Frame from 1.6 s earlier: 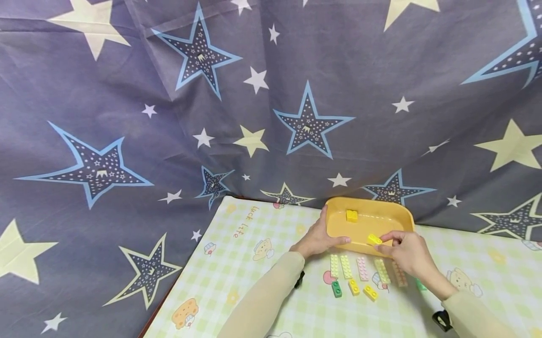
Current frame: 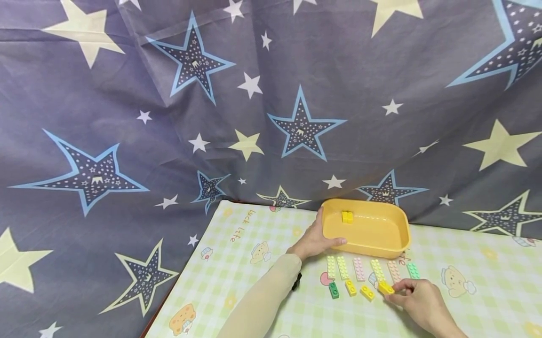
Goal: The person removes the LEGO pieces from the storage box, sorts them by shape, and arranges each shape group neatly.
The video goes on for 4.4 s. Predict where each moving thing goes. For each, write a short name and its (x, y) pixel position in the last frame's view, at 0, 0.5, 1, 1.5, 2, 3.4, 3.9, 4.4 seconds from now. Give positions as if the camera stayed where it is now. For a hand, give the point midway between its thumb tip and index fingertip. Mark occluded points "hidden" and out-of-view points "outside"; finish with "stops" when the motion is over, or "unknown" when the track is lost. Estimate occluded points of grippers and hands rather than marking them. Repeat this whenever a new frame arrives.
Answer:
right hand: (379, 292) (379, 298) (380, 299) (382, 264) (360, 231) (345, 220) (341, 220) (340, 222)

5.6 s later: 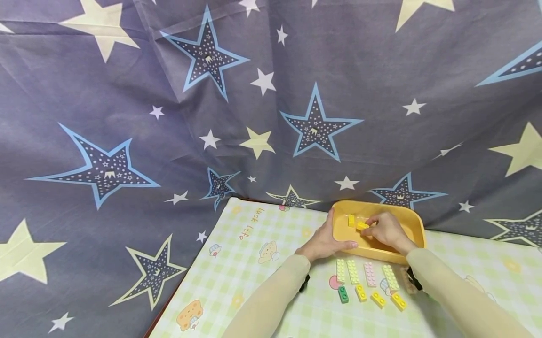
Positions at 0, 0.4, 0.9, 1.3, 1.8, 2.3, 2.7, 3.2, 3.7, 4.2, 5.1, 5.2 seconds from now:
small yellow LEGO brick: (362, 226) (366, 229) (370, 234) (373, 237) (379, 242) (390, 254) (402, 270) (414, 286) (418, 296) (418, 301) stops
right hand: (356, 229) (358, 233) (362, 237) (364, 241) (370, 245) (382, 257) (391, 271) (401, 288) (407, 302) (408, 308) stops

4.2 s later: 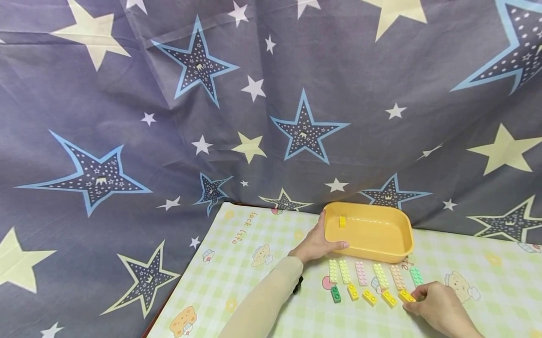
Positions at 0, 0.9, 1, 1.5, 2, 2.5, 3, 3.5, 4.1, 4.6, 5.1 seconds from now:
right hand: (399, 305) (398, 309) (398, 309) (400, 306) (383, 266) (356, 237) (343, 227) (339, 228) (336, 230) stops

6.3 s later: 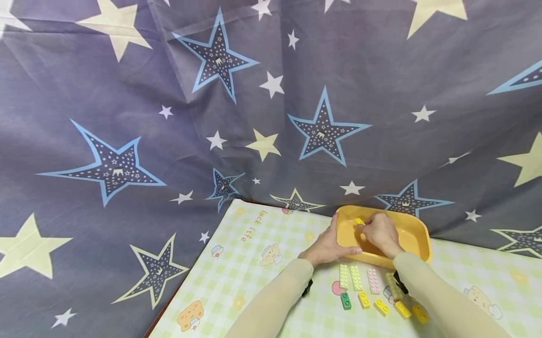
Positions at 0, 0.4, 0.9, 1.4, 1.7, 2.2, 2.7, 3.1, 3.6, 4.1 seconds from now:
small yellow LEGO brick: (359, 223) (361, 223) (366, 226) (375, 234) (381, 238) (394, 247) (404, 255) (410, 262) (426, 279) hidden
right hand: (352, 229) (355, 229) (359, 230) (368, 239) (374, 242) (386, 249) (396, 257) (404, 265) (416, 281) unknown

